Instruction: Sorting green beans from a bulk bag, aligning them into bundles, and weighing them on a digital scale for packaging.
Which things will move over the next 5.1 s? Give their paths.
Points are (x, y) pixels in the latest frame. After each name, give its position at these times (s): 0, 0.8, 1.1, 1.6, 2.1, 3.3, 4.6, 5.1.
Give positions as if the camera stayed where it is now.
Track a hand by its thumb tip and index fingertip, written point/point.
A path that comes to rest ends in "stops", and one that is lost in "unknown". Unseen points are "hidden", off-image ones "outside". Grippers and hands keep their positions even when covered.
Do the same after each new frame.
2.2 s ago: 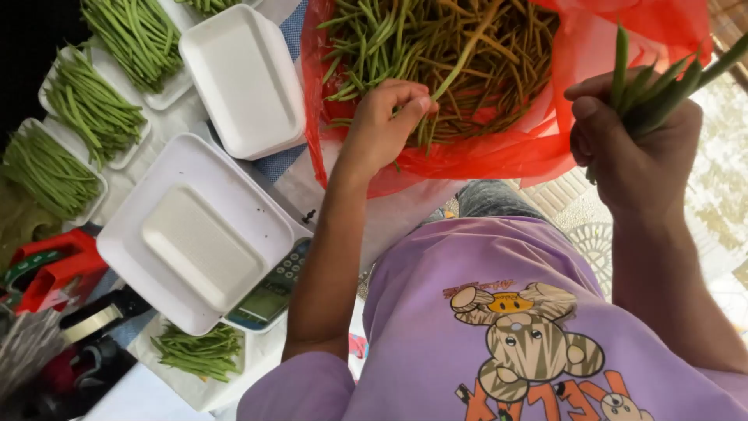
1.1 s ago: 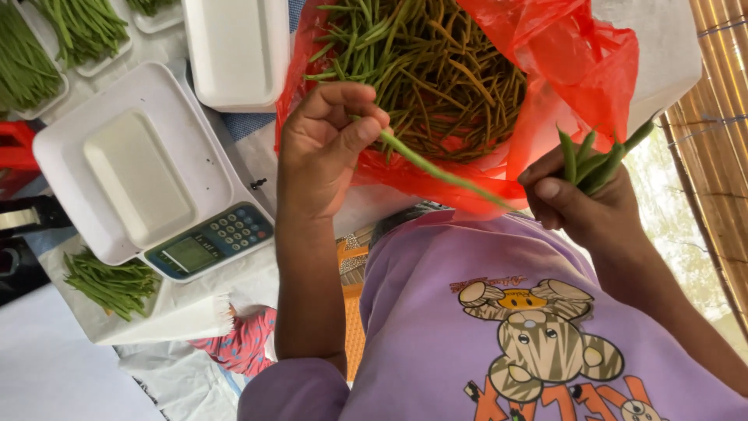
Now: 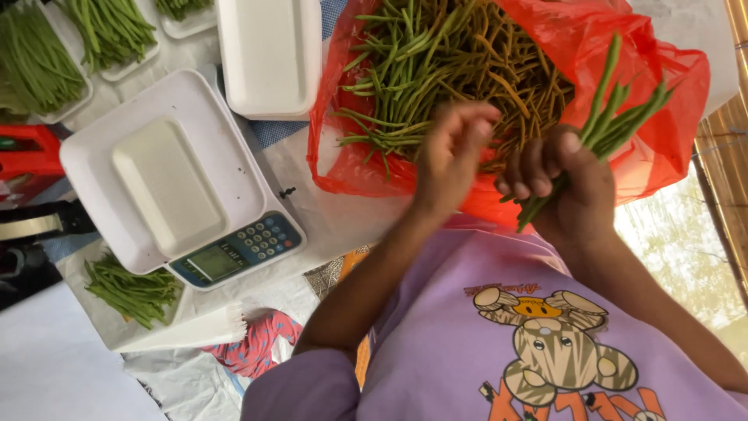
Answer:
bundle of green beans: (594, 140) (572, 141) (567, 142) (566, 135) (574, 137) (579, 138) (514, 161) (486, 176)
few green beans: hidden (406, 61) (396, 69) (431, 54) hidden hidden hidden hidden
green bean: hidden hidden hidden hidden hidden hidden (462, 198) (459, 180)
left hand: (482, 125)/(493, 114) (388, 76)/(407, 78) (389, 81)/(410, 86) (405, 94)/(408, 77) (400, 101)/(403, 98) (372, 84)/(341, 41) (406, 190)/(425, 174) (421, 153)/(434, 118)
right hand: (563, 142)/(556, 174) (537, 144)/(534, 176) (533, 143)/(530, 175) (533, 135)/(531, 169) (545, 133)/(539, 168) (551, 131)/(545, 169) (498, 158)/(472, 173) (462, 188)/(446, 183)

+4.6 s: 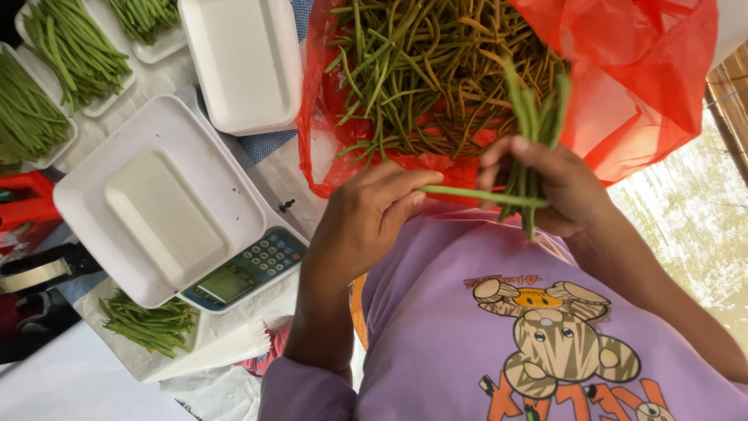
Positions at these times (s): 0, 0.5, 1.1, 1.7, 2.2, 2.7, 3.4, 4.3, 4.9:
bundle of green beans: (532, 146) (503, 166) (499, 171) (574, 127) (596, 118) (595, 124) (523, 154) (549, 133) (540, 132)
green bean: (482, 195) (474, 174) hidden hidden hidden hidden hidden hidden hidden
green bean: hidden hidden hidden hidden hidden (441, 127) (479, 164) hidden hidden
green bean: hidden hidden hidden hidden hidden hidden hidden (396, 95) (446, 114)
left hand: (420, 196)/(438, 175) (431, 154)/(441, 115) (453, 155)/(471, 114) (381, 128)/(383, 110) (426, 121)/(405, 118) (438, 155)/(442, 163) (451, 177)/(461, 162) (391, 129)/(392, 134) (430, 161)/(436, 157)
right hand: (513, 145)/(487, 165) (479, 183)/(460, 179) (475, 192)/(461, 185) (550, 133)/(542, 154) (576, 118)/(564, 141) (573, 122)/(562, 142) (503, 153)/(486, 173) (523, 141)/(539, 152) (507, 140)/(494, 128)

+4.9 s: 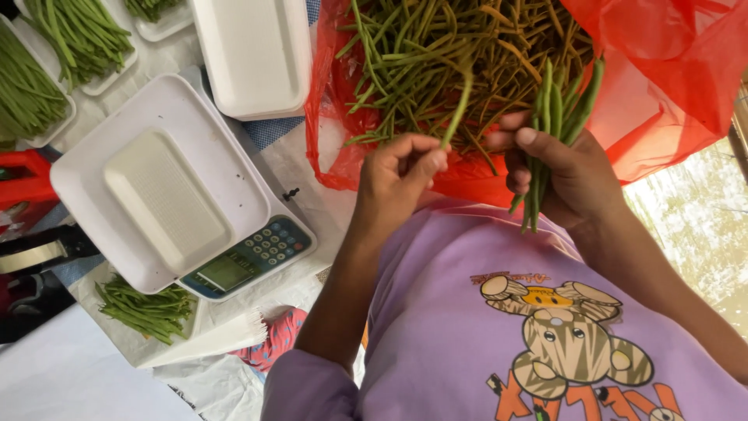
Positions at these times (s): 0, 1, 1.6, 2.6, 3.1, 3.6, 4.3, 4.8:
bundle of green beans: (554, 131) (565, 131) (590, 128) (546, 147) (541, 147) (551, 138) (619, 126) (626, 121)
green bean: (459, 109) (528, 124) (553, 126) hidden hidden hidden hidden hidden
green bean: hidden hidden hidden (468, 173) (491, 165) (493, 143) hidden hidden
left hand: (440, 156)/(446, 152) (465, 211)/(471, 223) (424, 127)/(419, 143) (461, 191)/(476, 179) (476, 195)/(476, 178) (478, 177)/(476, 175) (407, 148)/(399, 145) (414, 138)/(414, 130)
right hand: (520, 138)/(507, 125) (522, 144)/(535, 131) (549, 135)/(564, 130) (519, 158)/(509, 139) (502, 159)/(496, 150) (510, 153)/(505, 142) (585, 131)/(601, 149) (591, 125)/(602, 145)

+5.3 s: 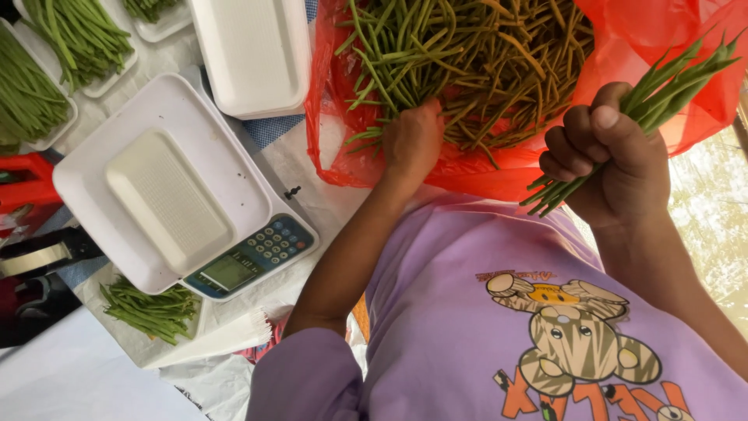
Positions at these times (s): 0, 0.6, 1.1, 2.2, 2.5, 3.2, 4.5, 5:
bundle of green beans: (633, 113) (608, 117) (576, 118) (525, 112) (521, 112) (520, 117) (589, 120) (596, 111)
green bean: hidden hidden hidden (472, 118) (471, 133) (482, 136) hidden hidden
left hand: (439, 118)/(435, 118) (459, 128)/(470, 131) (410, 117)/(404, 115) (466, 175)/(452, 168) (469, 179)/(451, 173) (469, 164)/(463, 165) (505, 188)/(499, 186) (457, 77)/(397, 41)
right hand: (596, 116)/(610, 138) (566, 117)/(574, 126) (537, 122)/(541, 127) (472, 124)/(478, 110) (475, 128)/(477, 123) (493, 123)/(481, 107) (548, 140)/(531, 102) (563, 112)/(554, 115)

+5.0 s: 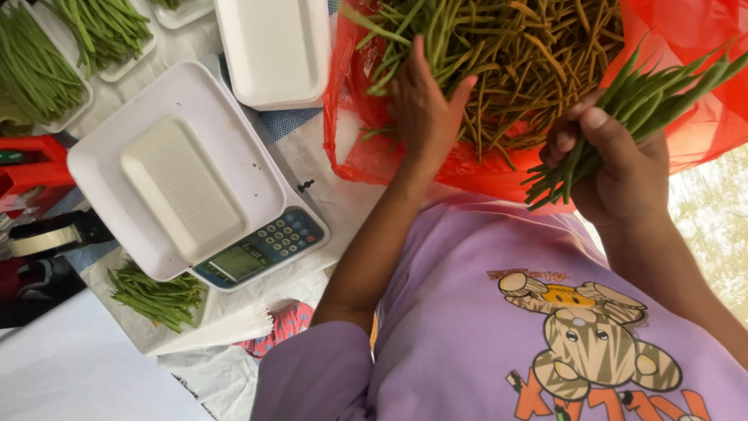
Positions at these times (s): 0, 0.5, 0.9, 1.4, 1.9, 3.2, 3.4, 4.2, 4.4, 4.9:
bundle of green beans: (622, 115) (633, 113) (631, 115) (635, 115) (634, 116) (631, 119) (627, 117) (639, 100) (624, 105) (546, 153)
green bean: hidden hidden hidden hidden hidden (490, 73) (499, 68) (561, 103) (551, 110) hidden
left hand: (477, 76)/(418, 37) (442, 73)/(446, 63) (449, 85)/(437, 104) (454, 84)/(446, 97) (475, 104)/(469, 111) (496, 91)/(487, 106) (491, 97)/(495, 104) (463, 122)/(425, 44) (510, 146)/(512, 104) (511, 141)/(489, 150)
right hand: (588, 115)/(578, 117) (601, 109)/(589, 113) (590, 120)/(599, 120) (593, 120)/(604, 126) (598, 117)/(602, 127) (593, 116)/(584, 115) (586, 116)/(578, 115) (610, 87)/(593, 82) (593, 96)/(580, 94) (521, 157)/(494, 159)

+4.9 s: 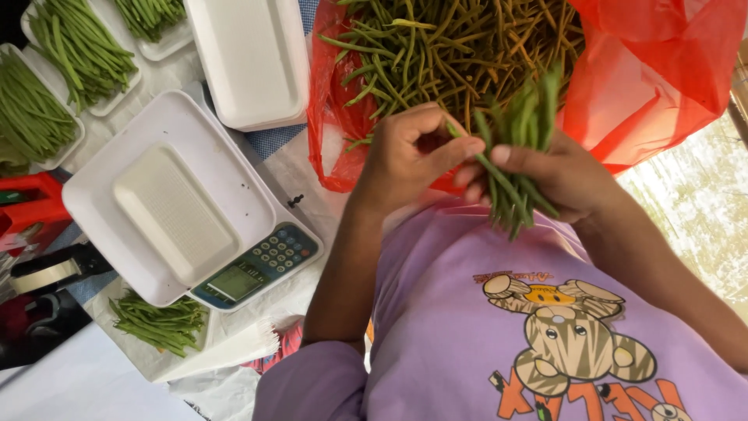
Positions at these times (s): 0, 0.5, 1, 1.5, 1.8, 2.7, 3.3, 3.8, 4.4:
bundle of green beans: (518, 152) (551, 128) (562, 121) (566, 113) (580, 109) (569, 106) (559, 109) (520, 144) (577, 119)
green bean: hidden hidden hidden hidden hidden (456, 113) (450, 129) (475, 156) hidden
left hand: (479, 144)/(460, 154) (466, 52)/outside (458, 53)/(457, 42) (415, 65)/(415, 73) (458, 99)/(450, 111) (443, 110)/(443, 116) (423, 128)/(449, 108) (468, 145)/(474, 135) (418, 78)/(423, 74)
right hand: (493, 158)/(469, 162) (517, 132)/(514, 134) (529, 120)/(525, 125) (531, 115)/(546, 117) (545, 107)/(560, 116) (518, 124)/(510, 111) (529, 117)/(531, 119) (490, 173)/(480, 164) (547, 136)/(534, 119)

